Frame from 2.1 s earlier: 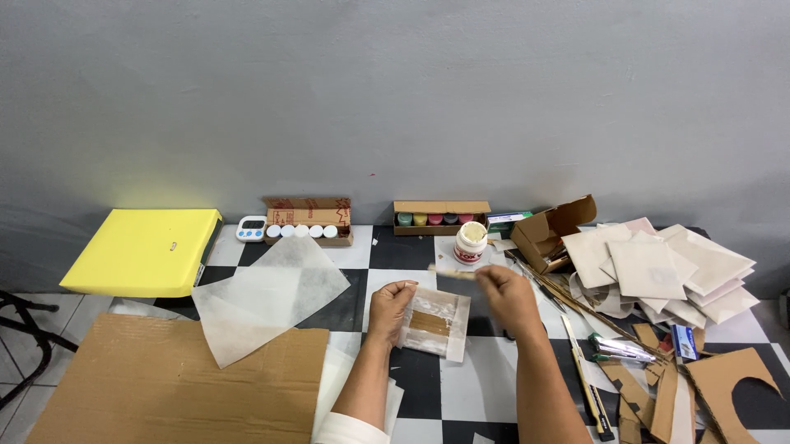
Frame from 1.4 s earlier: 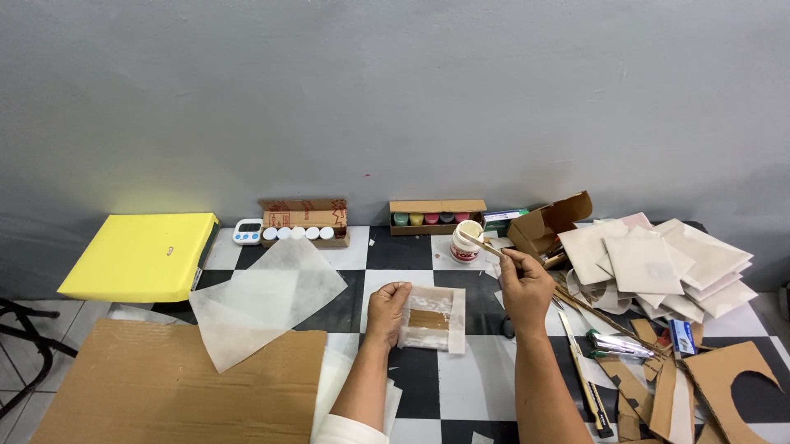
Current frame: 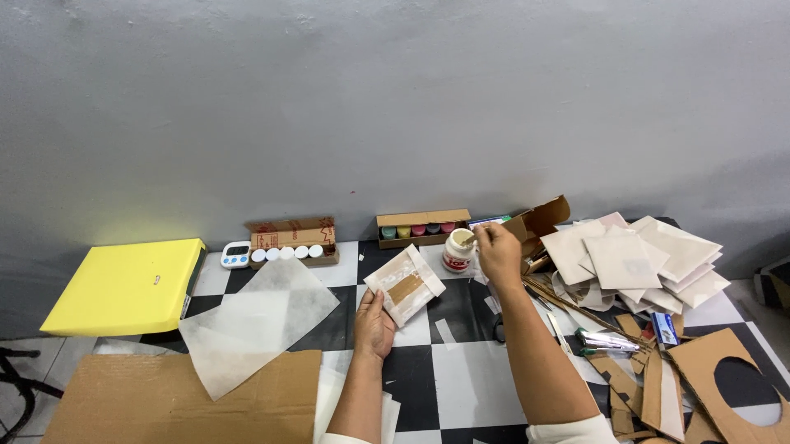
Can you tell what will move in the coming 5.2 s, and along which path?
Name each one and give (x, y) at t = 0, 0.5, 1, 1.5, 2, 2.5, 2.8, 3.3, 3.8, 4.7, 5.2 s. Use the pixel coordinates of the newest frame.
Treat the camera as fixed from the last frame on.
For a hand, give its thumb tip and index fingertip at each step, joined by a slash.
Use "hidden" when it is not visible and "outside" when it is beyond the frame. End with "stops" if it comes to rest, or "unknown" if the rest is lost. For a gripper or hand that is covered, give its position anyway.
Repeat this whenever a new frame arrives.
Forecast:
cardboard square wrapped in white paper: (405, 286) (394, 278) (391, 272) (393, 270) (392, 270) (392, 269) (393, 271) (393, 270) (391, 268) (382, 270) (376, 271)
wooden glue stick: (472, 238) (462, 271) (434, 294) (429, 297) (427, 297) (429, 296) (428, 297) (430, 297) (437, 292) (437, 279) (430, 279)
left hand: (380, 291)/(380, 278) (369, 290)/(373, 280) (390, 297)/(373, 273) (396, 302)/(373, 268) (401, 306)/(374, 270) (400, 305)/(372, 269) (404, 307)/(370, 267) (404, 306)/(365, 267) (401, 308)/(357, 268) (384, 295)/(370, 275) (383, 297)/(369, 272)
right hand: (477, 229)/(475, 232) (490, 262)/(483, 264) (457, 283)/(451, 286) (450, 285)/(443, 288) (449, 285)/(444, 288) (451, 284)/(447, 287) (448, 286)/(442, 290) (450, 288)/(442, 292) (463, 281)/(456, 283) (460, 281)/(456, 280) (450, 286)/(447, 280)

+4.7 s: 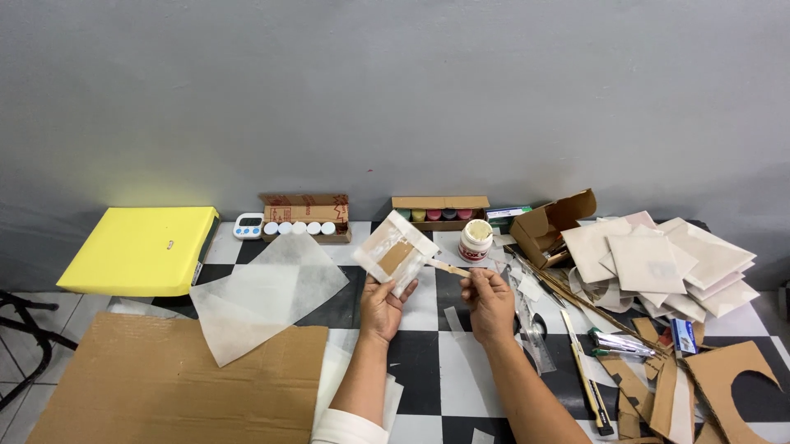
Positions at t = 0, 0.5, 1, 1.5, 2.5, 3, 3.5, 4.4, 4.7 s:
cardboard square wrapped in white paper: (395, 254) (389, 255) (391, 255) (393, 256) (394, 256) (392, 256) (392, 256) (405, 261) (414, 266)
wooden glue stick: (451, 268) (443, 267) (449, 265) (452, 267) (453, 265) (452, 266) (454, 264) (499, 240) (492, 229)
left hand: (395, 279)/(383, 257) (394, 281)/(382, 255) (396, 283)/(383, 255) (395, 284)/(385, 256) (395, 282)/(384, 256) (395, 279)/(384, 256) (395, 279)/(384, 259) (400, 284)/(393, 269) (407, 288)/(399, 267)
right hand: (475, 271)/(470, 270) (464, 276)/(461, 269) (467, 275)/(463, 268) (468, 277)/(465, 269) (465, 275)/(460, 268) (466, 274)/(462, 268) (469, 272)/(463, 269) (517, 248)/(510, 242) (497, 228)/(495, 221)

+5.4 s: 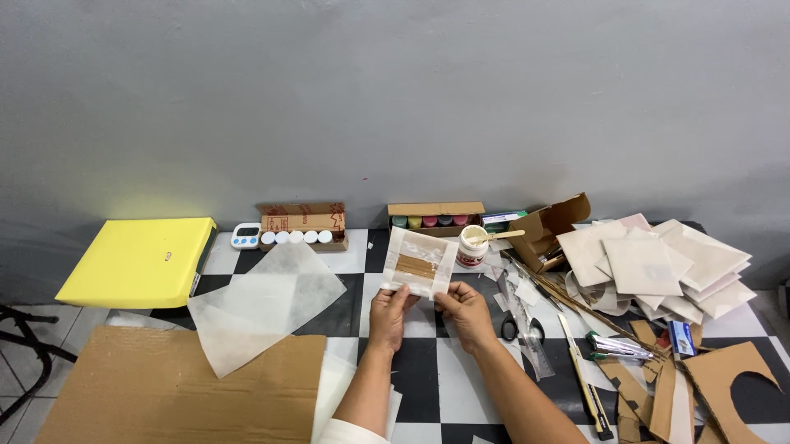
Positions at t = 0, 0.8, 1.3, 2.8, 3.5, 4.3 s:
cardboard square wrapped in white paper: (418, 264) (423, 271) (425, 258) (392, 261) (386, 260) (385, 263)
wooden glue stick: (500, 236) (500, 236) (500, 236) (479, 259) (451, 276) (446, 279)
left hand: (407, 284)/(407, 281) (409, 284)/(409, 280) (414, 289)/(409, 269) (399, 284)/(399, 277) (394, 284)/(397, 279) (406, 292)/(388, 267)
right hand: (436, 295)/(438, 289) (419, 305)/(432, 279) (450, 282)/(452, 278) (503, 257)/(507, 255) (470, 271)/(474, 267) (464, 275)/(466, 273)

